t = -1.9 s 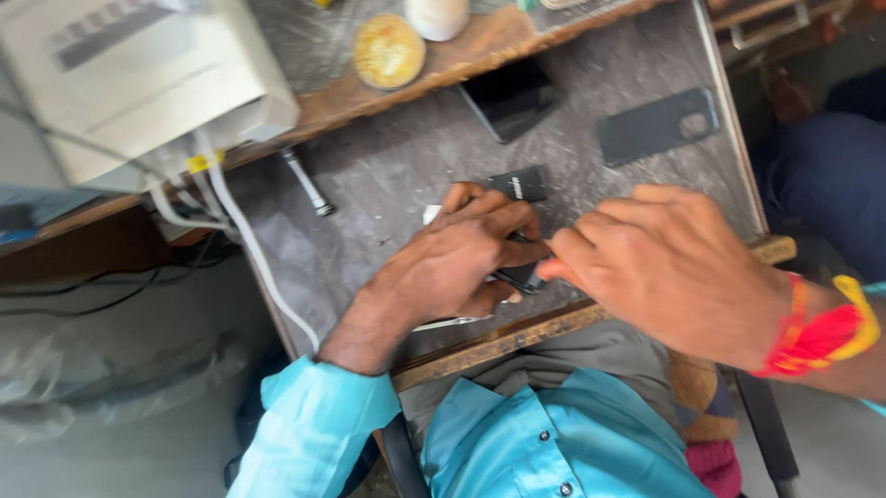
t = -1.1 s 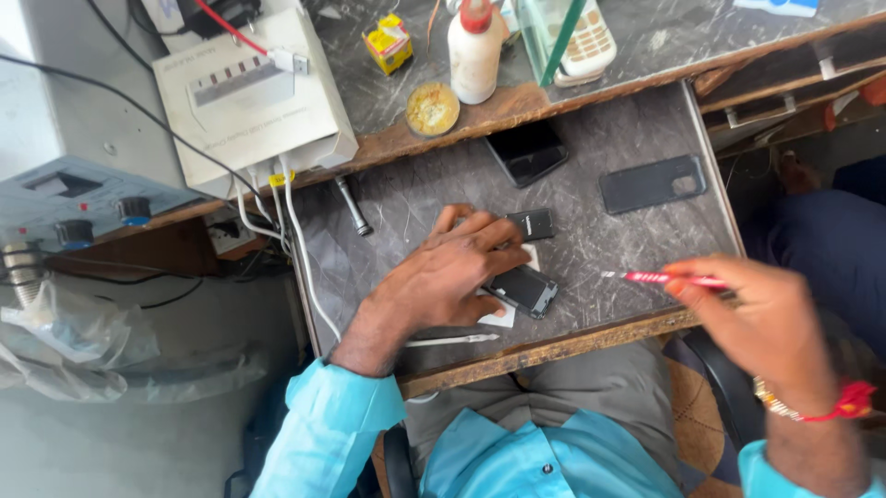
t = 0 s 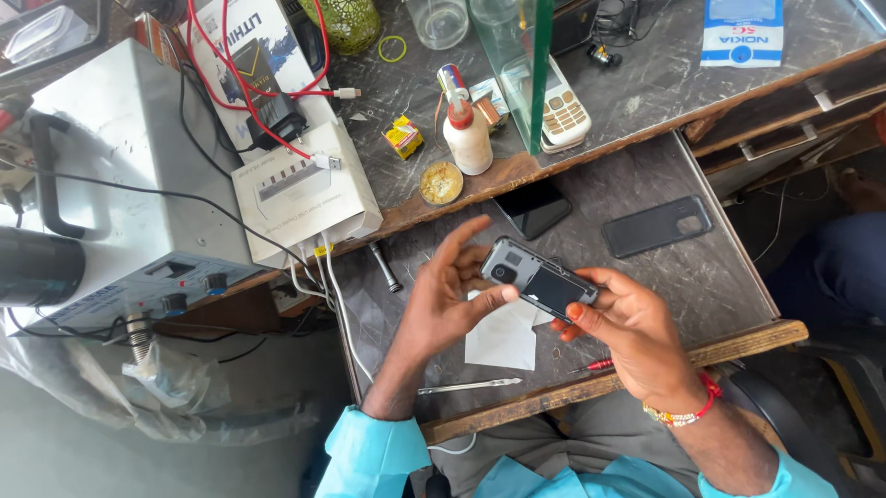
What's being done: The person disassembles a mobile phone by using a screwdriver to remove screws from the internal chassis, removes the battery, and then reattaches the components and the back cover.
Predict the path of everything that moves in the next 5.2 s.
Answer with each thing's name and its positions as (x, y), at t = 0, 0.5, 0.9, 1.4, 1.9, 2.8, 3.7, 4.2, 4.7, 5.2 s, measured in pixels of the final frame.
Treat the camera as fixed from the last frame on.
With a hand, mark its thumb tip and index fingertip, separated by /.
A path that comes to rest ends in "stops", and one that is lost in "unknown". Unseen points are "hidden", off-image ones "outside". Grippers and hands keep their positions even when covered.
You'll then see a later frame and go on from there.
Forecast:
black keypad phone: (540, 278) (538, 284) (538, 292) (540, 301) (543, 305) (515, 313) (490, 331) (489, 322) (470, 320) (469, 329)
left hand: (514, 295)/(493, 221) (511, 293)/(506, 241) (509, 296)/(505, 240) (509, 307)/(505, 244) (480, 282)/(508, 250) (476, 275)/(492, 255) (470, 304)/(480, 295) (469, 298)/(474, 288) (456, 294)/(466, 282) (458, 298)/(469, 286)
right hand: (572, 310)/(564, 278) (570, 315)/(567, 286) (572, 325)/(567, 293) (581, 337)/(571, 306) (581, 347)/(579, 312) (561, 372)/(555, 327) (681, 274)/(682, 259) (726, 260)/(732, 251) (786, 280)/(779, 279) (777, 280)/(765, 284)

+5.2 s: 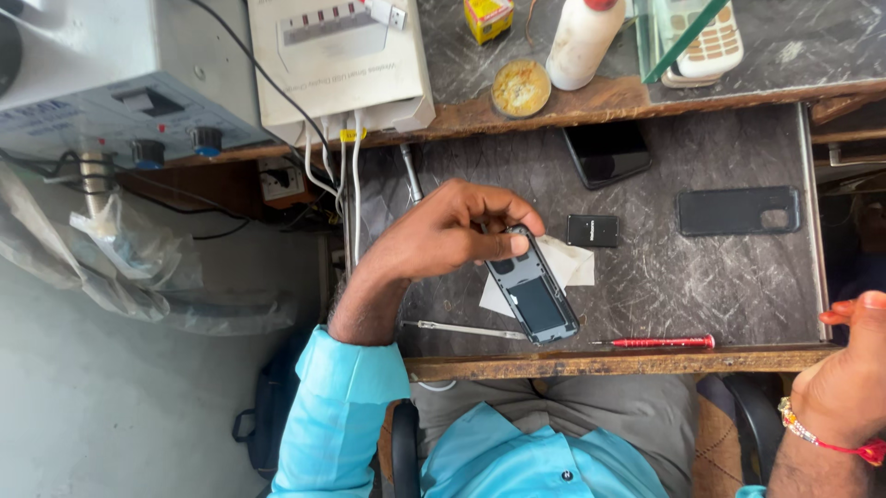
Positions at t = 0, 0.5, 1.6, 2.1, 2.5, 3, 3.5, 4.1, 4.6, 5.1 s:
black keypad phone: (529, 286) (531, 287) (563, 288) (575, 284) (578, 287) (582, 291) (604, 300) (583, 290) (526, 250) (524, 247)
dark phone back cover: (738, 210) (738, 210) (738, 210) (738, 210) (738, 210) (738, 210) (738, 210) (738, 210) (700, 226) (727, 247)
left hand: (527, 247)/(540, 236) (527, 239)/(537, 232) (541, 227)/(567, 227) (547, 257)/(568, 229) (547, 265)/(566, 230) (541, 291)/(577, 232) (537, 275)/(546, 272) (606, 252)/(619, 235) (489, 159)/(528, 190) (489, 153)/(528, 183)
right hand: (864, 313)/(846, 313) (667, 306)/(672, 303) (595, 328)/(618, 273) (603, 328)/(626, 274) (599, 332)/(599, 293) (605, 329)/(601, 293) (625, 323)/(627, 321) (620, 313)/(625, 295) (761, 248)/(779, 228) (766, 268)/(782, 254)

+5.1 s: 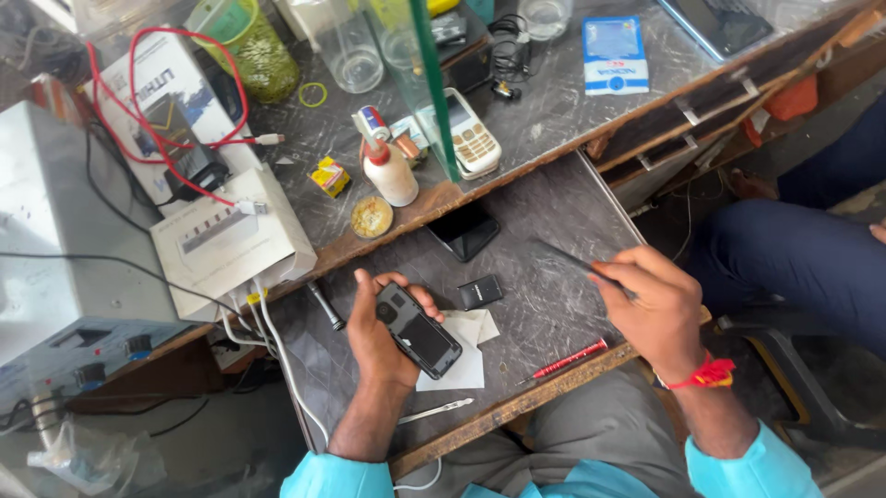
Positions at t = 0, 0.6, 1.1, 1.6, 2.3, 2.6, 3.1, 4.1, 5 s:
black keypad phone: (417, 331) (428, 337) (419, 332) (424, 334) (426, 331) (427, 330) (428, 334) (433, 349) (435, 345)
red screwdriver: (566, 361) (566, 361) (566, 361) (564, 372) (611, 364) (612, 359) (609, 344) (502, 344) (503, 332)
dark phone back cover: (579, 264) (560, 276) (533, 285) stops
left hand: (358, 269)/(399, 279) (430, 288)/(423, 282) (414, 284)/(408, 278) (418, 286)/(413, 280) (414, 284)/(409, 280) (417, 284)/(411, 280) (425, 287)/(420, 279) (406, 345)/(435, 303) (412, 334)/(433, 305)
right hand: (599, 273)/(600, 259) (580, 282)/(582, 253) (614, 322)/(608, 304) (585, 369)/(582, 348) (611, 371)/(610, 347) (612, 367)/(613, 343) (620, 338)/(624, 320) (475, 346)/(488, 330) (476, 336)/(493, 324)

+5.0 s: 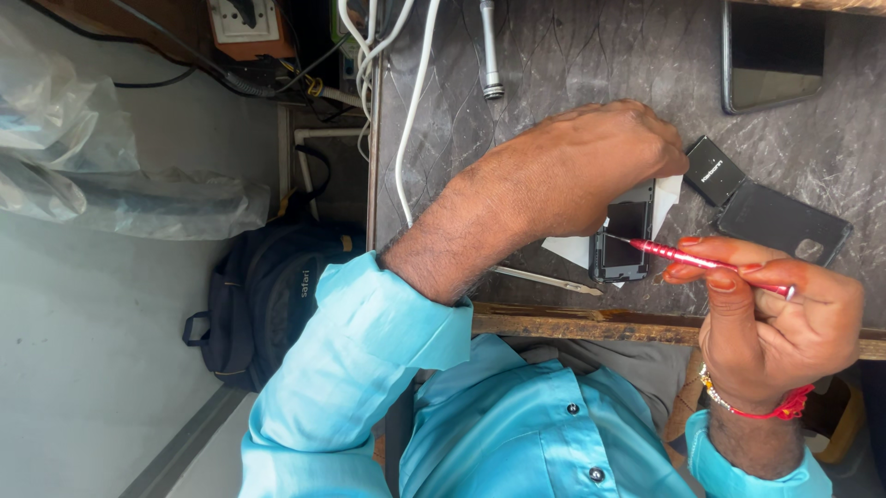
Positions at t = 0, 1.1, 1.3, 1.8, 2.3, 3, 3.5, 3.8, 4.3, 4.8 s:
red screwdriver: (700, 261) (722, 272) (720, 287) (690, 284) (679, 277) (671, 272) (638, 245) (618, 240) stops
left hand: (594, 188)/(671, 174) (605, 225)/(647, 186) (596, 221)/(646, 184) (590, 211)/(669, 185) (589, 206)/(663, 179) (594, 202)/(665, 174) (598, 203)/(667, 176) (593, 208)/(669, 172) (597, 209)/(662, 176) (600, 206)/(666, 170)
right hand: (719, 263)/(763, 267) (738, 281)/(794, 285) (736, 293)/(808, 286) (693, 292)/(753, 285) (689, 284)/(744, 278) (678, 262)/(739, 266) (657, 275)/(670, 249) (638, 280)/(670, 243) (642, 272)/(660, 232) (673, 267)/(695, 239)

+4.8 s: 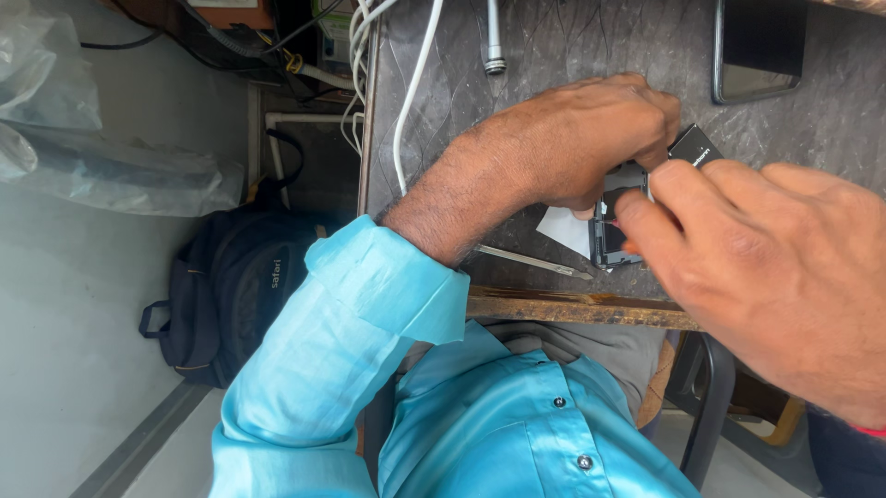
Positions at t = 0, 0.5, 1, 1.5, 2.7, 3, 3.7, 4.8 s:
black keypad phone: (612, 212) (618, 212) (617, 208) (635, 218) (623, 297) (538, 232) (461, 180) (606, 260)
red screwdriver: (617, 225) (620, 226) (623, 224) (813, 284) (856, 328) stops
dark phone back cover: (761, 221) (761, 221) (761, 221) (761, 221) (761, 221) (761, 221) (761, 221) (846, 227)
white folded paper: (568, 230) (568, 230) (568, 230) (568, 230) (568, 230) (606, 215) (668, 278) (637, 290)
left hand: (590, 197)/(656, 163) (587, 199)/(657, 166) (582, 199)/(653, 168) (589, 218)/(671, 183) (622, 356)/(628, 265) (554, 284)/(532, 213) (516, 231)/(468, 171) (611, 297)/(602, 218)
right hand: (665, 254)/(686, 228) (663, 249)/(678, 243) (641, 242)/(674, 235) (797, 299)/(805, 263) (651, 333)/(672, 271) (668, 257)/(687, 214) (732, 280)/(738, 254) (861, 259)/(867, 230)

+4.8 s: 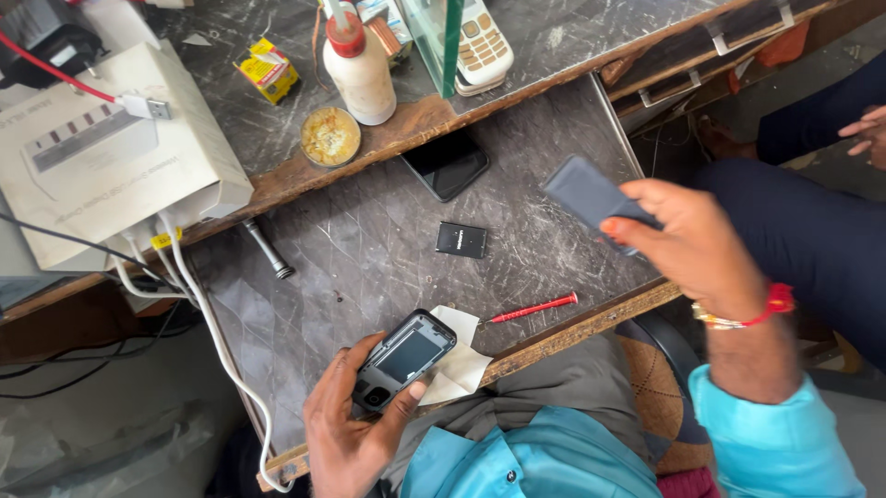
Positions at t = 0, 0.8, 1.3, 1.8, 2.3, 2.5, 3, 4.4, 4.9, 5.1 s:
black keypad phone: (403, 361) (395, 363) (396, 365) (400, 364) (384, 368) (341, 364) (355, 361) (371, 357) (427, 348) (421, 333)
dark phone back cover: (601, 203) (560, 234) (560, 234) (560, 234) (560, 234) (560, 234) (560, 234) (601, 252) (504, 361) (459, 337)
small black phone battery: (461, 239) (588, 172) (575, 186) stops
black smartphone: (446, 163) (446, 163) (446, 163) (431, 170) (518, 305) (551, 228) (485, 141) stops
left hand: (423, 383)/(382, 335) (414, 391)/(375, 343) (418, 389)/(376, 337) (418, 389)/(379, 342) (410, 392)/(365, 344) (374, 383)/(317, 342) (387, 377)/(334, 341) (299, 335)/(350, 281) (355, 301)/(428, 254) (368, 300)/(416, 256)
right hand: (609, 228)/(604, 204) (582, 204)/(601, 169) (551, 196)/(586, 145) (431, 209)/(456, 137) (552, 371)/(567, 279) (573, 290)/(605, 209) (487, 177)/(494, 103) (613, 286)/(623, 230) (498, 314)/(525, 296) (456, 293)/(464, 295)

